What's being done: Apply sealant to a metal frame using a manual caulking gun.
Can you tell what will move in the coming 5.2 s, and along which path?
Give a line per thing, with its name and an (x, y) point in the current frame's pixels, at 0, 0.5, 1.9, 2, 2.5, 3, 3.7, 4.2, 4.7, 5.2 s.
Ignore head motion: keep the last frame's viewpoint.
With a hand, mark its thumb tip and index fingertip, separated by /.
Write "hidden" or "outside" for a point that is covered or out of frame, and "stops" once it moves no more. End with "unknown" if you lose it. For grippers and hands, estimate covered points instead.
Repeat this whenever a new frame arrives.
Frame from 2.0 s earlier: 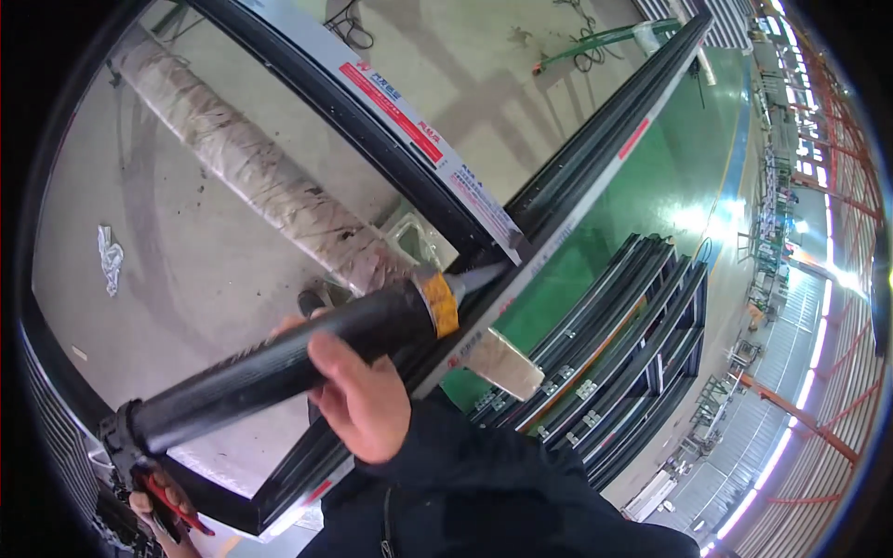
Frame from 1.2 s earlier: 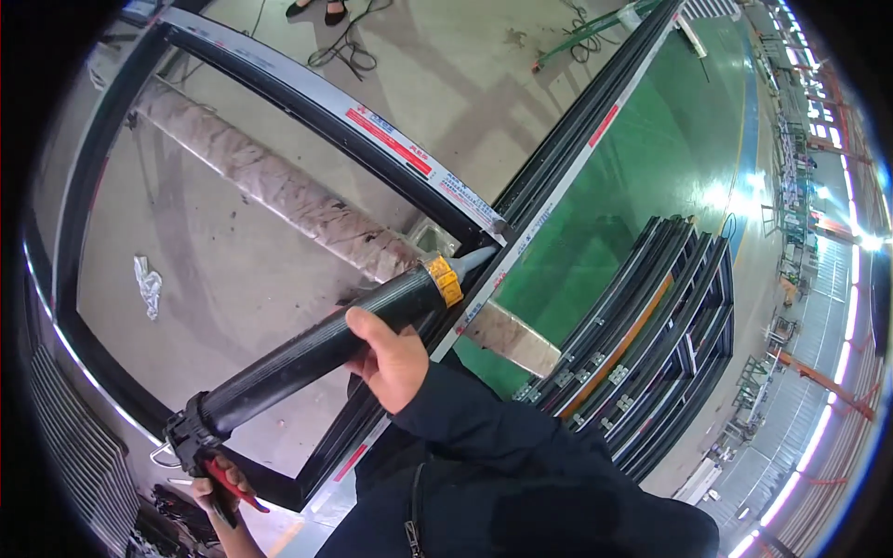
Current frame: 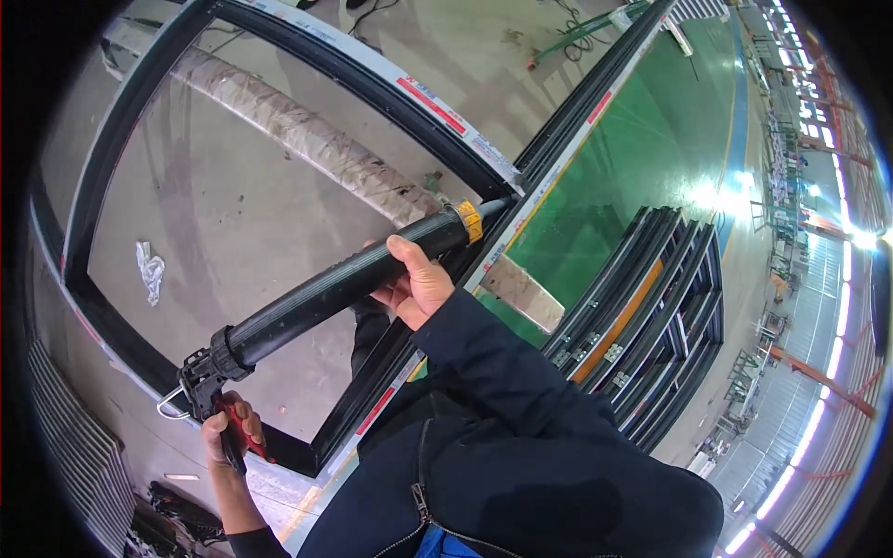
black caulking gun with red trigger: (321, 299) (322, 291) (311, 293) (310, 293) (316, 293) (356, 279) (418, 272) (501, 207) hidden (799, 533)
left hand: (220, 416)/(237, 413) (219, 413)/(235, 414) (214, 438)/(229, 438) (206, 442)/(227, 439) (138, 489)/(223, 477) unknown
right hand: (393, 240)/(379, 245) (398, 233)/(386, 239) (399, 225)/(378, 231) (399, 224)/(376, 229) (423, 215)/(377, 220) (464, 198)/(400, 202) (481, 192)/(426, 193) (511, 198)/(464, 193) (787, 515)/outside outside

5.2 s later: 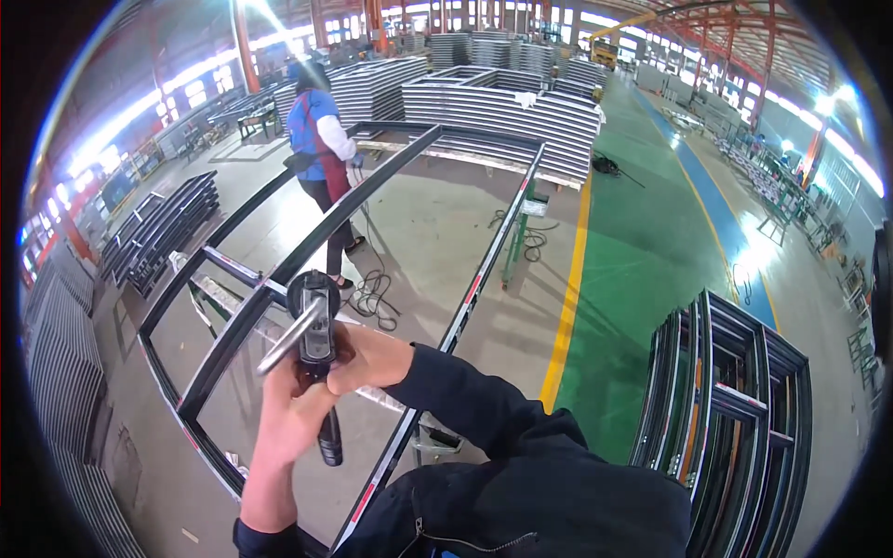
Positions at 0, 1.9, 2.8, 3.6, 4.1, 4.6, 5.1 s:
black caulking gun with red trigger: (314, 304) (246, 377) (312, 411) (329, 443) (323, 446) stops
left hand: (334, 379)/(329, 339) (312, 402)/(286, 378) (274, 446)/(279, 433) (315, 501)/(326, 487) stops
right hand: (329, 386)/(289, 348) (295, 406)/(275, 374) (426, 347)/(400, 364) (358, 327)/(361, 351) (340, 329)/(349, 349) (333, 336)/(345, 347) (331, 338)/(346, 347)

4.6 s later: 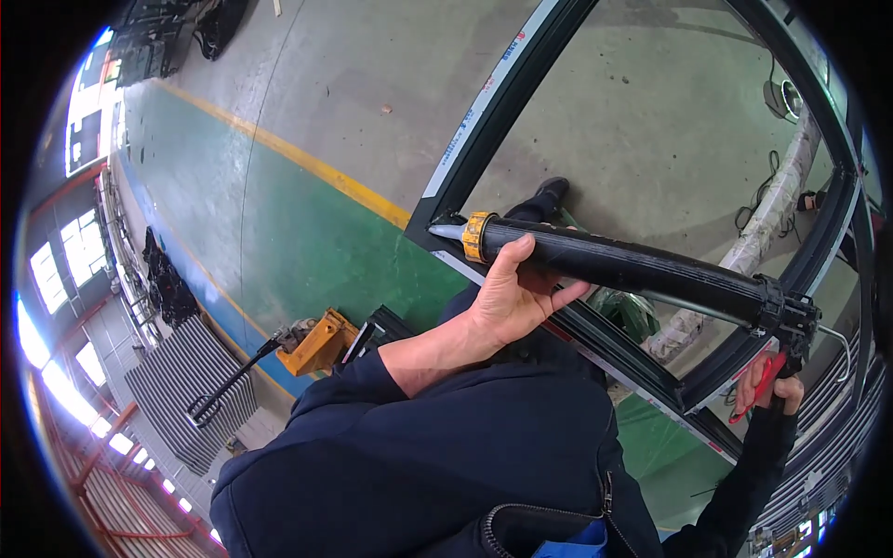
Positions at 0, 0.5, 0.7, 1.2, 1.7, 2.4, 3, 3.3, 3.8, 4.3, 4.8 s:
black caulking gun with red trigger: (645, 272) (650, 272) (647, 270) (647, 265) (648, 270) (628, 324) (618, 384) (553, 356) (508, 299) (665, 200) (756, 155)
left hand: (535, 234)/(564, 230) (537, 230)/(567, 229) (535, 230)/(562, 230) (531, 225)/(556, 227) (527, 218)/(563, 222) (529, 215)/(562, 237) (642, 291)/(636, 303) (556, 296)/(566, 280) (545, 173)/(556, 180) (801, 163)/(766, 169) (822, 182)/(799, 175)
right hand: (778, 388)/(760, 381) (778, 393)/(758, 388) (778, 389)/(758, 387) (779, 388)/(760, 388) (770, 404)/(752, 397) (685, 475)/(686, 447) (541, 515)/(536, 498) (462, 457)/(485, 439) (381, 413)/(429, 388) (356, 258)/(430, 248) (595, 91)/(624, 102)

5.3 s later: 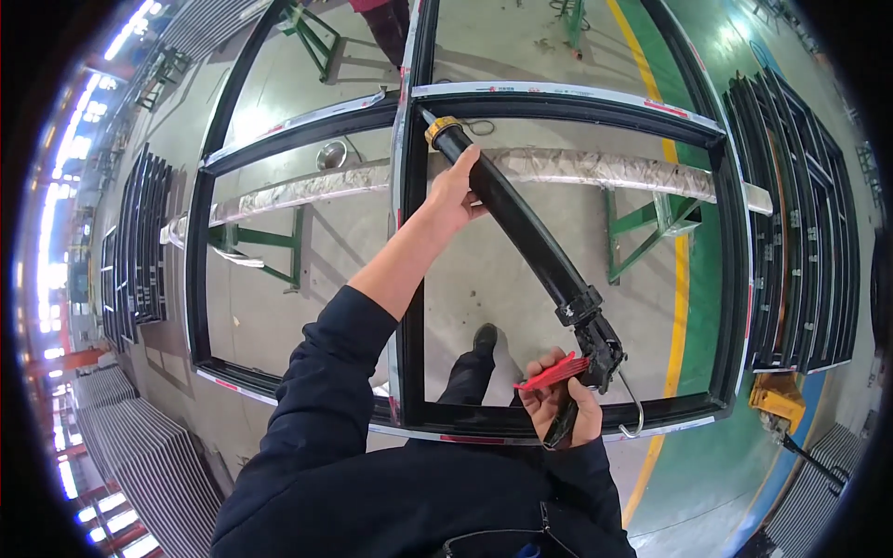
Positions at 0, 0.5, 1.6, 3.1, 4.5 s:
black caulking gun with red trigger: (529, 237) (522, 231) (526, 221) (518, 229) (519, 220)
left hand: (478, 149)/(485, 167) (474, 143)/(482, 160) (469, 138)/(481, 153) (469, 143)/(478, 159) (459, 141)/(479, 155)
right hand: (576, 381)/(560, 352) (571, 382)/(556, 354) (572, 382)/(562, 362) (562, 373)/(550, 363) (551, 381)/(545, 371)

